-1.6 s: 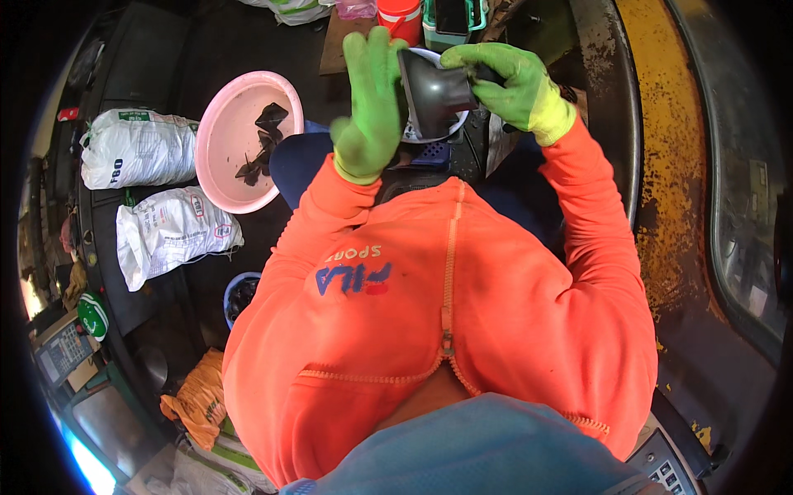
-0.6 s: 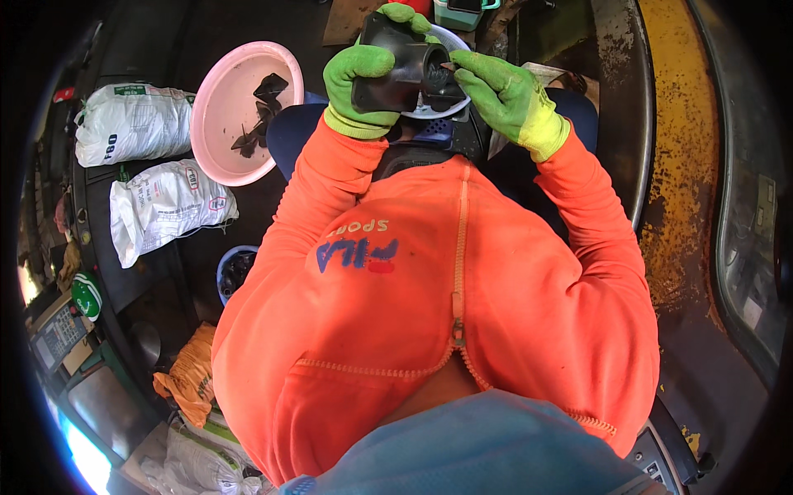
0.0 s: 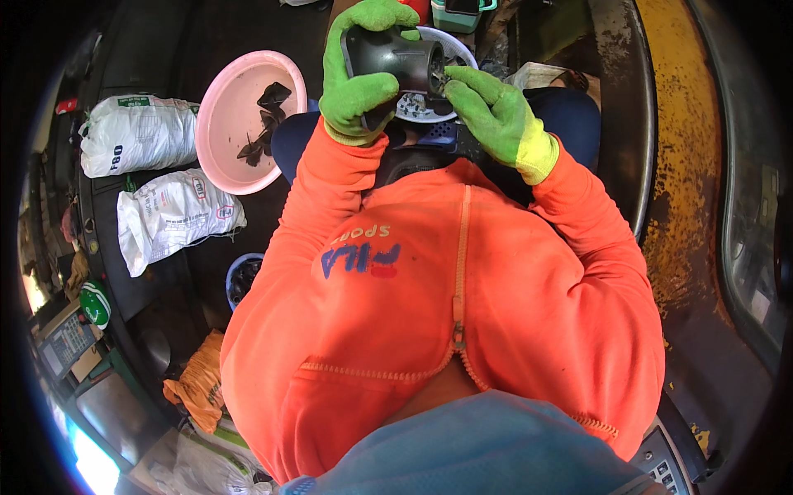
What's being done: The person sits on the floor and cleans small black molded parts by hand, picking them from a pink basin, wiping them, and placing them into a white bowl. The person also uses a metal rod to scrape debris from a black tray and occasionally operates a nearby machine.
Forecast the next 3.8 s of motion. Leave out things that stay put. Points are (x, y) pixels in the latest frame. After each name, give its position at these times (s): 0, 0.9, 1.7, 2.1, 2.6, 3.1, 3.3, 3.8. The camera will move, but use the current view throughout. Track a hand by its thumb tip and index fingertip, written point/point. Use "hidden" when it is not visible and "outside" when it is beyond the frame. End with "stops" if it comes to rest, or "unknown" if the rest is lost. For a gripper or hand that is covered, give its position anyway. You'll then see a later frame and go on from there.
black molded horn-shaped part: (392, 64) (298, 63) (327, 263) hidden hidden hidden hidden hidden
black molded horn-shaped part: hidden hidden hidden hidden hidden hidden (445, 79) (429, 42)
small trimming knife with dark handle: (446, 82) (477, 60) (515, 49) (529, 52) (503, 54) (499, 41) (498, 40) (484, 35)
left hand: (392, 85)/(384, 15) (283, 86)/(269, 62) (341, 262)/(335, 266) (279, 299)/(273, 305) (351, 254)/(354, 252) (313, 106)/(304, 92) (431, 98)/(431, 83) (418, 63)/(411, 43)
right hand: (448, 95)/(438, 79) (467, 23)/(455, 33) (498, 19)/(491, 31) (509, 25)/(503, 35) (480, 21)/(471, 33) (492, 21)/(484, 13) (491, 23)/(480, 16) (471, 34)/(468, 31)

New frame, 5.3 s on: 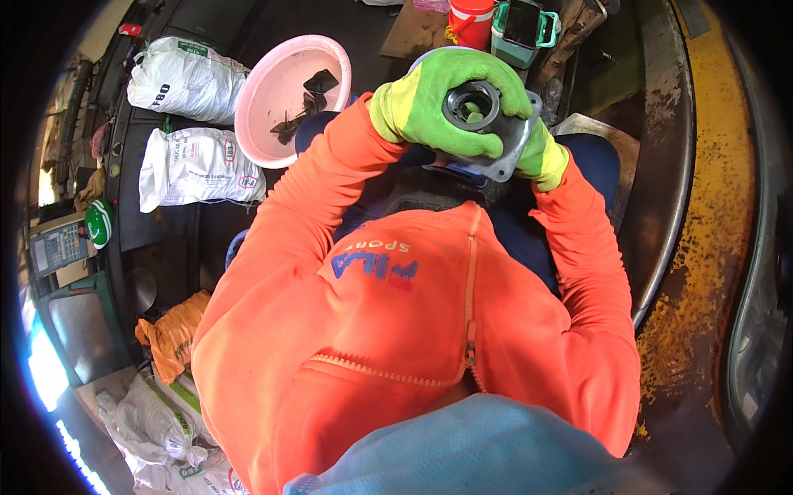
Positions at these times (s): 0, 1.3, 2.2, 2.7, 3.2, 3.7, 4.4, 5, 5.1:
black molded horn-shaped part: (483, 121) (492, 114) (497, 91) (488, 114) (471, 160) (501, 107) (443, 79) (422, 55) (428, 59)
small trimming knife with dark handle: hidden hidden hidden hidden hidden hidden (488, 118) (530, 90) (504, 93)
left hand: (490, 149)/(512, 111) (501, 142)/(517, 103) (521, 118)/(506, 68) (504, 141)/(513, 98) (464, 182)/(515, 152) (518, 130)/(513, 82) (472, 110)/(500, 64) (441, 47)/(473, 29) (411, 38)/(467, 30)
right hand: (458, 149)/(449, 103) (466, 154)/(460, 97) (487, 94)/(476, 60) (458, 147)/(459, 97) (462, 162)/(462, 107) (475, 119)/(477, 77) (492, 107)/(468, 115) (533, 70)/(508, 64) (505, 86)/(492, 70)

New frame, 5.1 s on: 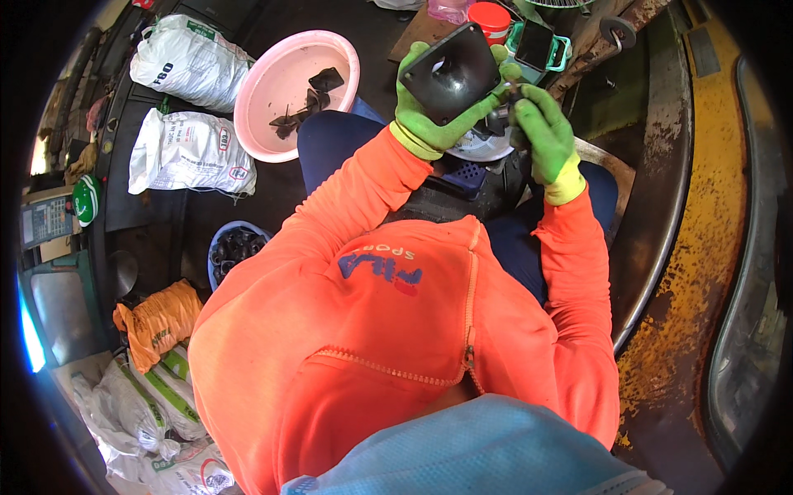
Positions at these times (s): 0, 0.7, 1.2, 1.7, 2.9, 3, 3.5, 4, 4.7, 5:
black molded horn-shaped part: (451, 72) (517, 137) (510, 165) (532, 123) (478, 101) (447, 60) (498, 107) (448, 110) (442, 106) (453, 100)
small trimming knife with dark handle: (517, 114) hidden hidden hidden (499, 145) (514, 118) (509, 111) (504, 104) (486, 115) (492, 109)
left hand: (439, 49)/(492, 49) (539, 164)/(537, 111) (510, 192)/(538, 153) (512, 150)/(547, 96) (495, 122)/(527, 99) (465, 59)/(498, 48) (452, 72)/(470, 45) (426, 63)/(477, 75) (430, 70)/(471, 60) (439, 77)/(476, 43)
right hand: (519, 107)/(508, 90) (490, 133)/(485, 98) (474, 197)/(472, 149) (477, 142)/(492, 93) (504, 127)/(477, 151) (535, 100)/(499, 120) (537, 102)/(520, 84) (511, 110)/(503, 93) (489, 126)/(483, 107) (493, 123)/(486, 106)

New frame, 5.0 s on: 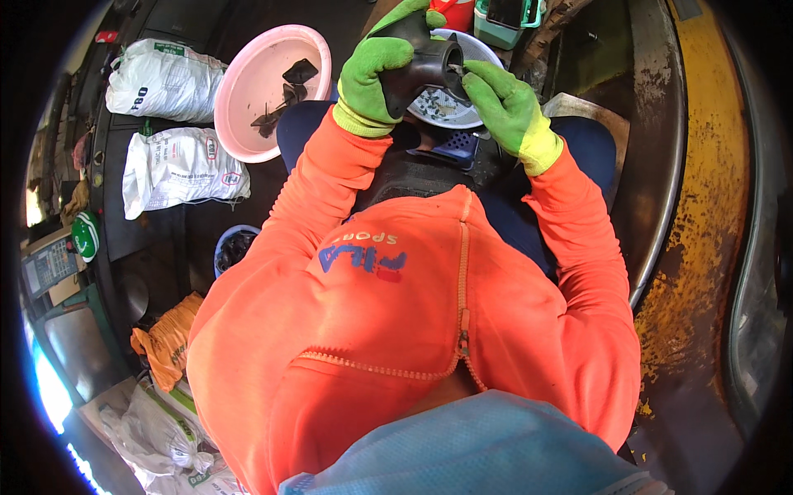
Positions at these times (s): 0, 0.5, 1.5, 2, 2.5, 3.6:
black molded horn-shaped part: (416, 67) (422, 49) (447, 91) (416, 69) (408, 55) (400, 50)
small trimming knife with dark handle: (462, 71) (458, 81) (491, 91) (466, 67) (457, 78) (496, 65)
left hand: (394, 46)/(432, 5) (425, 68)/outside (377, 61)/(447, 35) (397, 59)/(431, 23) (397, 66)/outside (353, 26)/(404, 7)
right hand: (466, 85)/(456, 68) (462, 85)/(444, 77) (484, 91)/(463, 65) (472, 76)/(463, 54) (460, 93)/(453, 75) (498, 45)/(481, 45)

